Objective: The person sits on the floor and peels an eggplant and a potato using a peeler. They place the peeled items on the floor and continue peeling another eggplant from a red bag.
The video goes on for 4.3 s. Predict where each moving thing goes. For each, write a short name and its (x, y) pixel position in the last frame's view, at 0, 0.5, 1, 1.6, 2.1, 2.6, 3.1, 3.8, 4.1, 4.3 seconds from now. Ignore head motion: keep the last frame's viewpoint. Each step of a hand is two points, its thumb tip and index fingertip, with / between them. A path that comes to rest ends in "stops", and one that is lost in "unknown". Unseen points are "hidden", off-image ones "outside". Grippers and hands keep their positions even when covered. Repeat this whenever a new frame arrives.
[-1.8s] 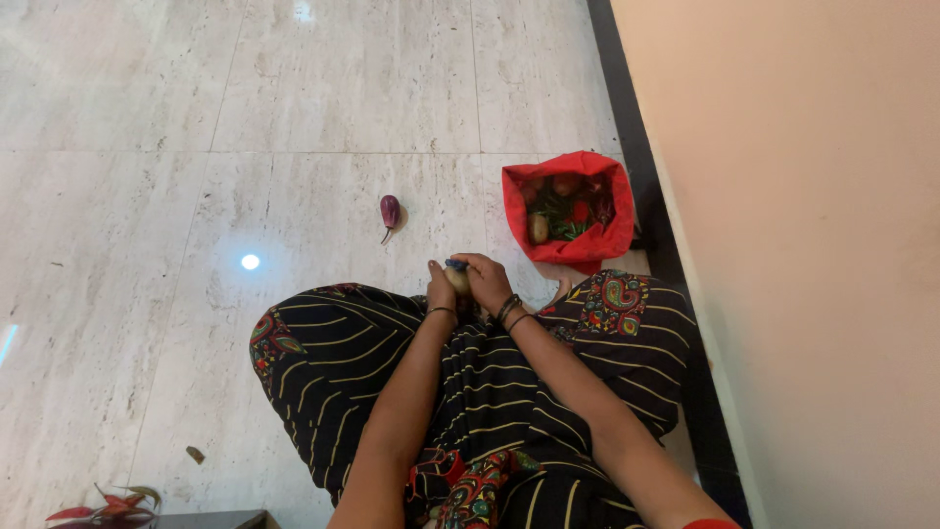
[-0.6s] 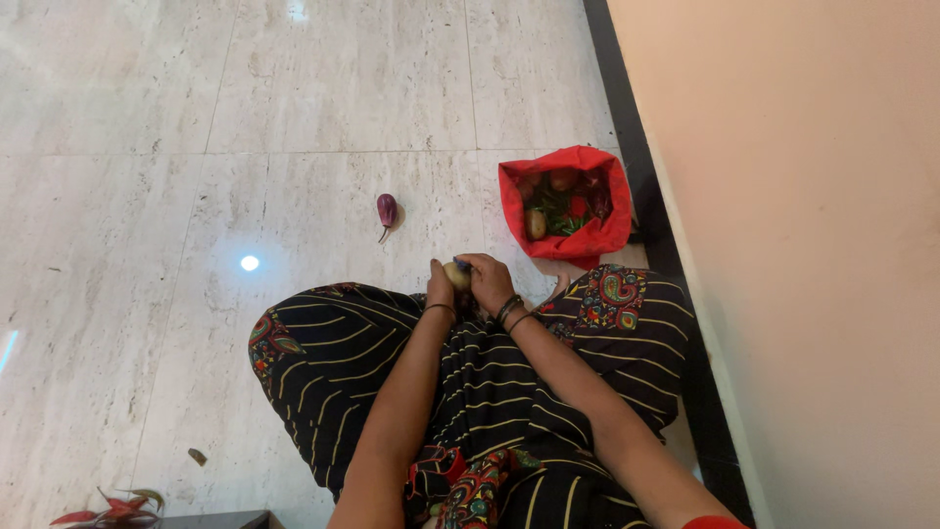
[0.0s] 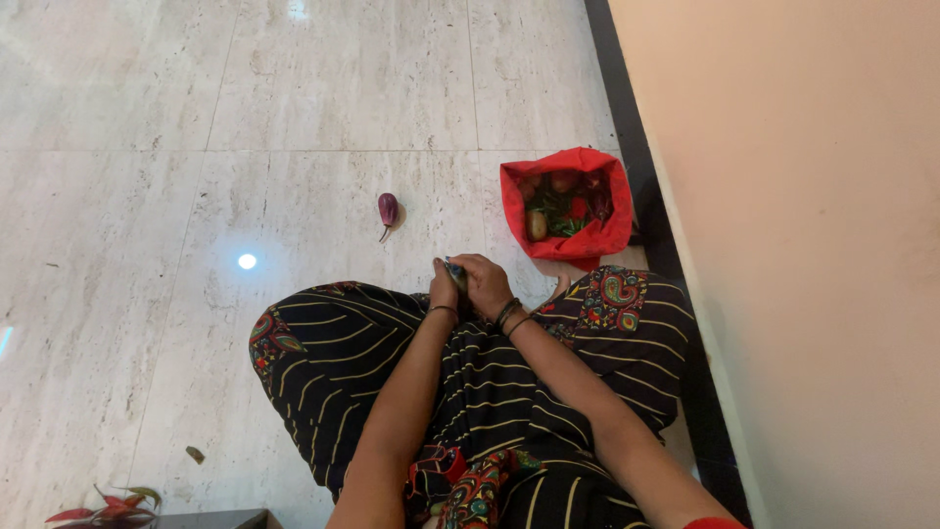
small blue peeler: (455, 272) (457, 266) (467, 260) (469, 258) (471, 263) (467, 260) (462, 261) (453, 264) stops

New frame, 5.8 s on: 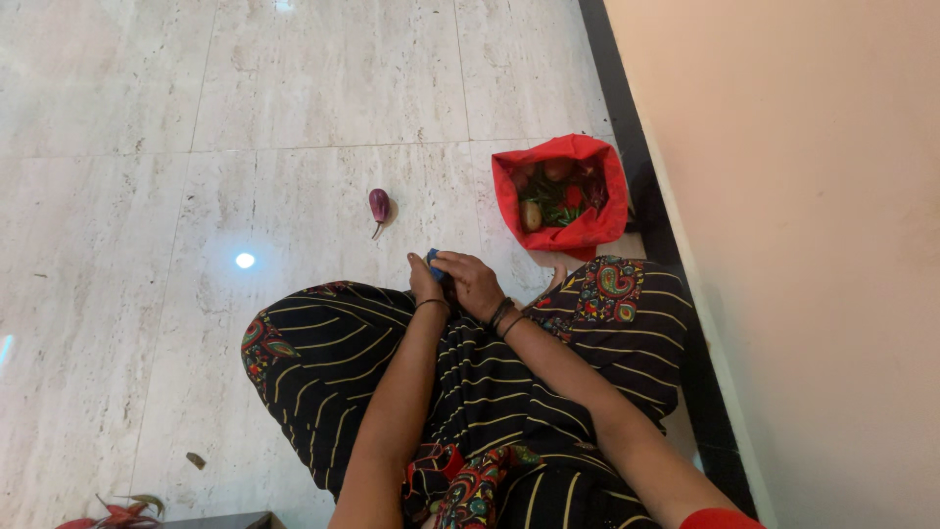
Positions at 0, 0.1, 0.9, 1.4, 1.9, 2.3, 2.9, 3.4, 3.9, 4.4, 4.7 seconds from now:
light brown potato: hidden hidden (445, 272) (450, 267) (460, 235) (443, 226) (453, 213) (438, 192) (442, 194) (445, 211) (425, 198)
small blue peeler: (436, 264) (442, 262) (447, 262) (453, 258) (466, 220) (436, 202) (455, 189) (448, 179) (450, 177) (440, 187) (436, 190)
left hand: (411, 253)/(436, 257) (417, 251)/(442, 258) (426, 253)/(446, 260) (430, 249)/(452, 258) (443, 203)/(461, 228) (419, 195)/(445, 207) (433, 199)/(452, 197) (434, 189)/(438, 181) (427, 187)/(437, 187) (421, 185)/(447, 199) (395, 183)/(433, 188)
right hand: (459, 270)/(437, 259) (460, 267)/(441, 255) (463, 264)/(445, 254) (467, 259)/(450, 246) (471, 224)/(458, 208) (464, 214)/(440, 194) (474, 200)/(453, 173) (471, 196)/(450, 170) (464, 192)/(452, 168) (465, 201)/(444, 178) (461, 211)/(438, 186)

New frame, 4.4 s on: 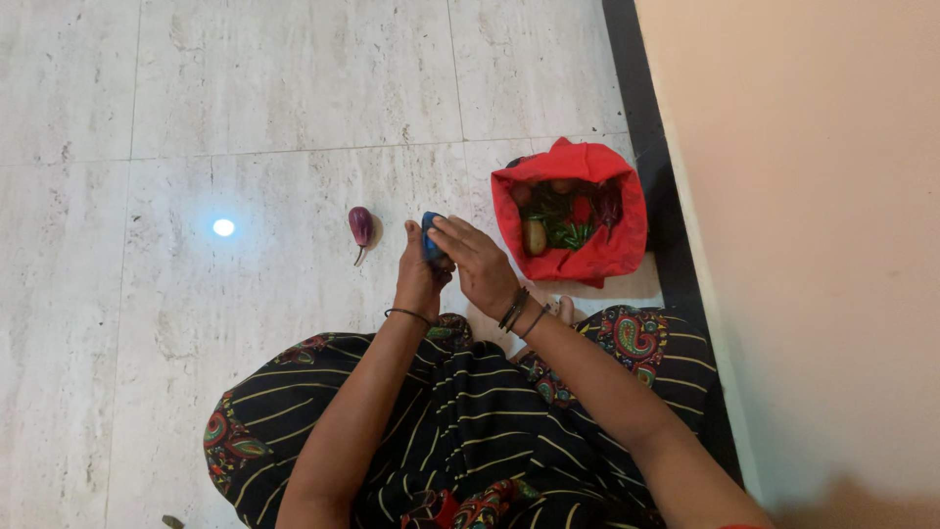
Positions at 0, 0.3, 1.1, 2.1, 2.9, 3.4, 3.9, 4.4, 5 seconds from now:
light brown potato: (438, 251) (415, 239) (442, 256) (421, 236) (443, 247) (445, 250) (443, 248) (437, 236) (447, 241)
small blue peeler: (432, 237) (426, 239) (433, 239) (429, 244) (441, 228) (439, 231) (437, 232) (450, 229) (451, 222)
left hand: (409, 223)/(440, 235) (378, 226)/(424, 225) (410, 229)/(445, 243) (390, 222)/(430, 224) (405, 223)/(448, 234) (411, 222)/(447, 235) (419, 223)/(443, 224) (413, 226)/(427, 214) (421, 227)/(441, 227)
right hand: (462, 251)/(435, 228) (457, 261)/(429, 236) (462, 250)/(435, 227) (453, 259)/(429, 241) (463, 239)/(443, 221) (463, 241)/(439, 227) (459, 245)/(436, 230) (467, 235)/(455, 226) (467, 227)/(449, 209)

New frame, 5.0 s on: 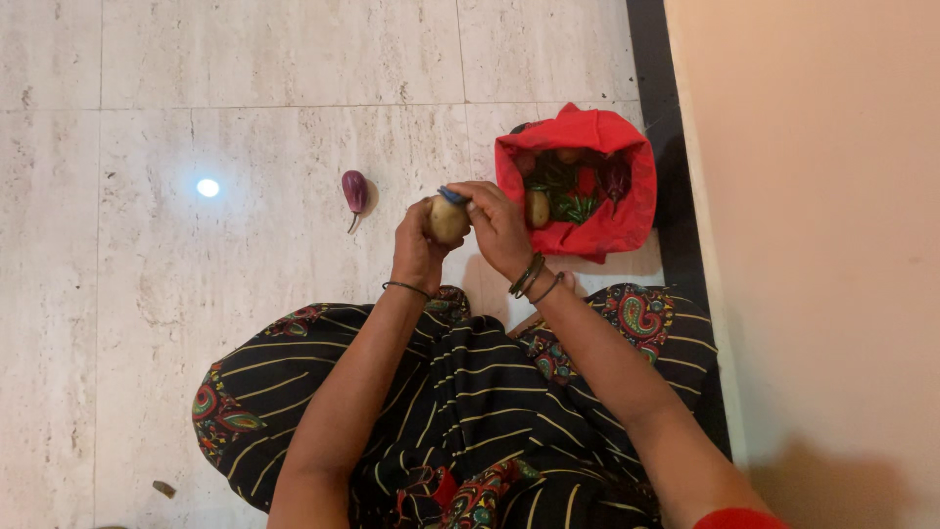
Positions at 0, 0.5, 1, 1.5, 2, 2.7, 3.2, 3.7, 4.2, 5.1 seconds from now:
light brown potato: (448, 217) (432, 232) (431, 232) (426, 233) (431, 234) (438, 235) (451, 235) (444, 246) (458, 241) (468, 280)
small blue peeler: (454, 197) (427, 223) (428, 223) (438, 240) (418, 210) (447, 222) (451, 221) (436, 230) (453, 223) (468, 264)
left hand: (422, 202)/(442, 202) (412, 203)/(435, 204) (408, 202)/(424, 194) (405, 203)/(413, 210) (396, 206)/(429, 216) (404, 214)/(427, 218) (426, 219)/(443, 227) (421, 219)/(446, 233) (430, 219)/(456, 239) (445, 249)/(452, 259)
right hand: (471, 203)/(453, 183) (451, 238)/(429, 214) (459, 233)/(431, 210) (452, 251)/(439, 216) (442, 245)/(421, 218) (463, 244)/(449, 203) (473, 240)/(448, 207) (457, 241)/(439, 215) (472, 241)/(452, 216) (475, 276)/(463, 258)

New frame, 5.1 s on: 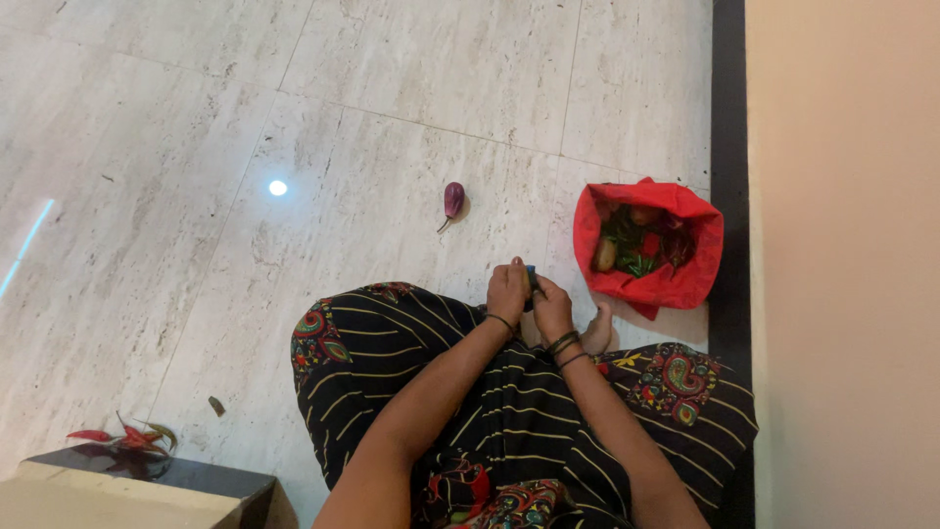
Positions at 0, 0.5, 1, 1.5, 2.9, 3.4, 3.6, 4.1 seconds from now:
small blue peeler: (532, 279) (522, 277) (515, 283) (523, 287) (512, 275) (513, 277) (527, 280) (526, 278)
left hand: (516, 260)/(516, 272) (512, 268)/(526, 294) (498, 263)/(518, 282) (502, 263)/(513, 287) (497, 261)/(520, 271) (498, 265)/(515, 274) (504, 269)/(519, 274) (507, 268)/(524, 283)
right hand: (535, 292)/(528, 273) (540, 289)/(529, 270) (535, 292)/(520, 274) (534, 297)/(522, 278) (512, 296)/(516, 274) (520, 296)/(518, 274) (529, 290)/(529, 271) (533, 289)/(530, 271)

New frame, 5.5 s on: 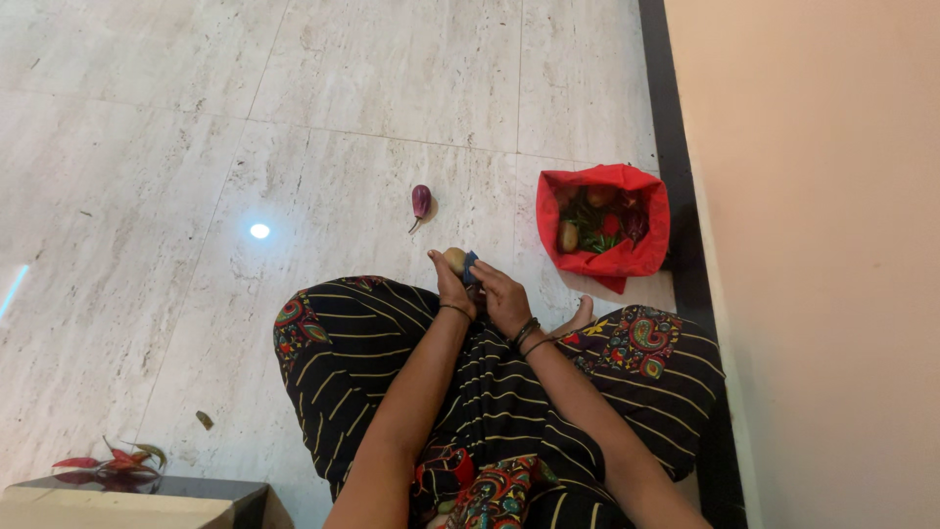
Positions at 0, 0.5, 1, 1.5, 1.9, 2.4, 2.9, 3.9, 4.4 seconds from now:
light brown potato: (457, 263) (473, 264) (483, 269) (483, 271) (487, 267) (492, 261) (497, 255) (485, 217) (488, 159)
small blue peeler: (470, 267) (488, 263) (493, 259) (490, 253) (474, 261) (478, 265) (495, 229) (505, 239) (495, 250)
left hand: (428, 254)/(465, 255) (440, 249)/(476, 254) (451, 250)/(487, 254) (453, 248)/(490, 253) (447, 250)/(480, 251) (460, 251)/(486, 259) (487, 232)/(505, 236) (478, 206)/(474, 206) (504, 174)/(478, 149)
right hand: (490, 285)/(474, 267) (498, 276)/(489, 257) (502, 270)/(495, 251) (504, 269)/(494, 248) (494, 279)/(477, 260) (501, 282)/(484, 262) (515, 246)/(497, 227) (507, 239)/(502, 222) (500, 253)/(489, 240)

